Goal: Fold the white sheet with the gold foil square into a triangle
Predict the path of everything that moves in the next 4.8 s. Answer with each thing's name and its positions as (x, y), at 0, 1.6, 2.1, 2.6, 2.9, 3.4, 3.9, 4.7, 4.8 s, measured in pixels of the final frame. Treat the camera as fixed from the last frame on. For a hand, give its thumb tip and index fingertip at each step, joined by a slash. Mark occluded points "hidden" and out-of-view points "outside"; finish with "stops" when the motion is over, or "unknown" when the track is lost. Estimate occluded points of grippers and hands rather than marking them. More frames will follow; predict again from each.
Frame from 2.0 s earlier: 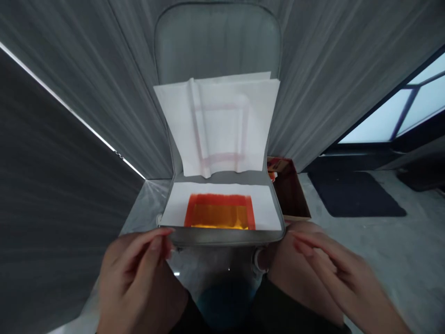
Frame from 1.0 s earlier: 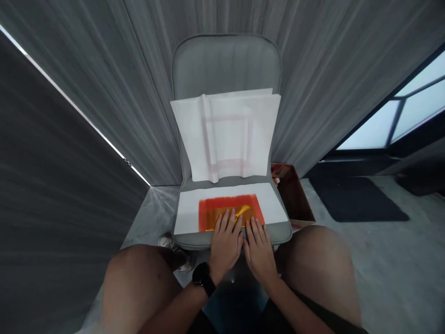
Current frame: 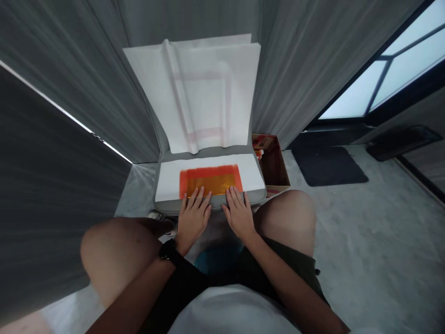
white sheet with gold foil square: (210, 181) (211, 181) (208, 183) (205, 182) (208, 189) (207, 190) (207, 159) (222, 172) (222, 172)
left hand: (208, 207)/(210, 192) (168, 185)/(156, 183) (161, 193)/(155, 188) (162, 191)/(153, 189) (162, 200)/(153, 199) (160, 201)/(159, 202) (154, 179)/(148, 171) (171, 173)/(161, 168) (173, 174)/(163, 169)
right hand: (224, 205)/(225, 190) (254, 196)/(257, 183) (255, 187)/(257, 181) (249, 181)/(258, 172) (256, 187)/(263, 185) (256, 189)/(259, 194) (264, 157)/(263, 156) (266, 161)/(265, 159) (267, 161)/(266, 158)

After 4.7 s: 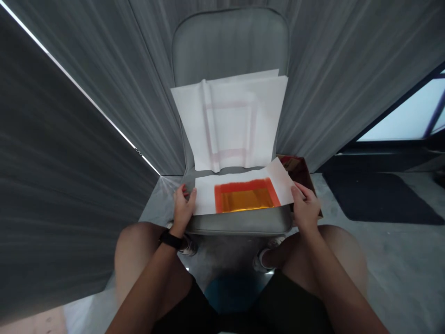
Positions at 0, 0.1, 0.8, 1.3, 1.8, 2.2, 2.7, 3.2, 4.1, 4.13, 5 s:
white sheet with gold foil square: (243, 194) (244, 194) (243, 195) (244, 205) (240, 223) (239, 230) (239, 214) (225, 177) (223, 184) (224, 184) (221, 180)
left hand: (194, 189)/(185, 184) (195, 191)/(187, 184) (197, 199)/(190, 187) (193, 200)/(195, 194) (178, 226)/(178, 225) (183, 216)/(181, 215) (183, 210)/(180, 205) (183, 172)/(179, 172) (267, 234)/(273, 227) (266, 234)/(271, 228) (240, 196)/(242, 185)
right hand: (292, 187)/(291, 184) (295, 186)/(293, 183) (299, 194)/(300, 195) (316, 212)/(316, 216) (306, 206)/(302, 198) (284, 214)/(284, 208) (293, 198)/(294, 194) (267, 162)/(269, 161) (300, 214)/(291, 209) (299, 216)/(291, 210) (249, 206)/(249, 195)

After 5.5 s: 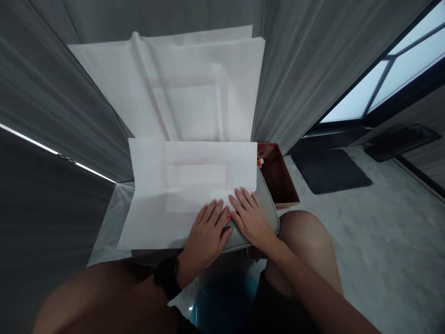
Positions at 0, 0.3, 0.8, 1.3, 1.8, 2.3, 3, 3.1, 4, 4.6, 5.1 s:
left hand: (231, 228)/(230, 210) (230, 227)/(229, 208) (229, 226)/(230, 205) (229, 227)/(231, 204) (231, 231)/(235, 210) (232, 230)/(234, 211) (219, 257)/(224, 232) (216, 262)/(221, 235) (217, 262)/(218, 235) (244, 254)/(236, 226) (216, 284)/(215, 255)
right hand: (231, 212)/(228, 197) (236, 208)/(229, 197) (237, 206)/(229, 194) (237, 205)/(229, 194) (242, 198)/(243, 185) (258, 186)/(263, 180) (249, 188)/(259, 178) (249, 186)/(259, 178) (245, 210)/(242, 195) stops

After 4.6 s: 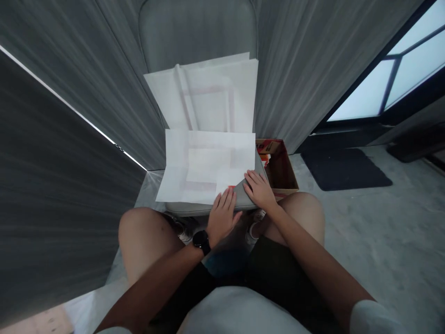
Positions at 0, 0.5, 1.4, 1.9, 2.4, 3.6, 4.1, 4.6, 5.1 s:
left hand: (241, 212)/(236, 193) (219, 227)/(220, 207) (173, 200)/(164, 197) (193, 215)/(177, 197) (194, 208)/(191, 189) (184, 196)/(183, 198) (186, 186)/(184, 192) (189, 184)/(185, 184) (190, 183)/(186, 183)
right hand: (245, 185)/(244, 175) (245, 184)/(243, 175) (234, 204)/(230, 191) (228, 208)/(224, 193) (233, 197)/(231, 186) (208, 212)/(207, 204) (208, 193)/(210, 198) (211, 187)/(213, 193) (211, 187)/(214, 189)

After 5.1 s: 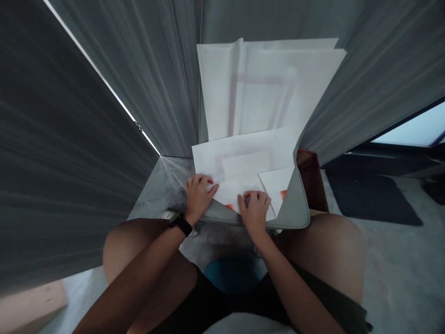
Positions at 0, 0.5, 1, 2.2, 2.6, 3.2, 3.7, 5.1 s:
left hand: (216, 184)/(212, 183) (217, 183)/(211, 183) (227, 205)/(228, 192) (229, 211)/(232, 199) (228, 211)/(233, 198) (228, 211)/(232, 197) (228, 211)/(232, 197) (211, 205)/(205, 188)
right hand: (241, 194)/(243, 196) (241, 194)/(244, 196) (241, 194)/(243, 196) (241, 194)/(241, 191) (234, 192)/(230, 184) (239, 193)/(232, 190) (238, 192)/(231, 190) (234, 202)/(231, 190)

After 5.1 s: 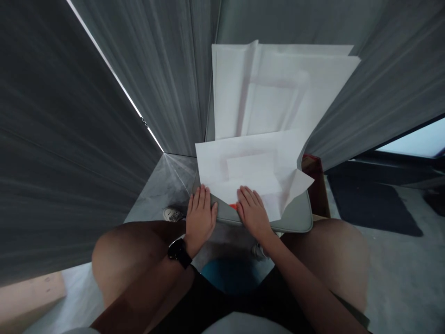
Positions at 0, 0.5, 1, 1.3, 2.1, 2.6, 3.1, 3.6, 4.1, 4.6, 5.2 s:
left hand: (215, 205)/(210, 188) (229, 210)/(228, 192) (226, 210)/(226, 193) (226, 210)/(225, 192) (230, 205)/(227, 192) (229, 204)/(229, 196) (231, 202)/(229, 194) (232, 201)/(230, 192) (236, 202)/(235, 192) (278, 209)/(278, 195) (280, 212)/(277, 193)
right hand: (238, 203)/(236, 191) (237, 201)/(236, 190) (236, 227)/(239, 208) (246, 233)/(250, 214) (257, 238)/(257, 221) (296, 195)/(293, 183) (279, 189)/(274, 182) (279, 188)/(275, 178) stops

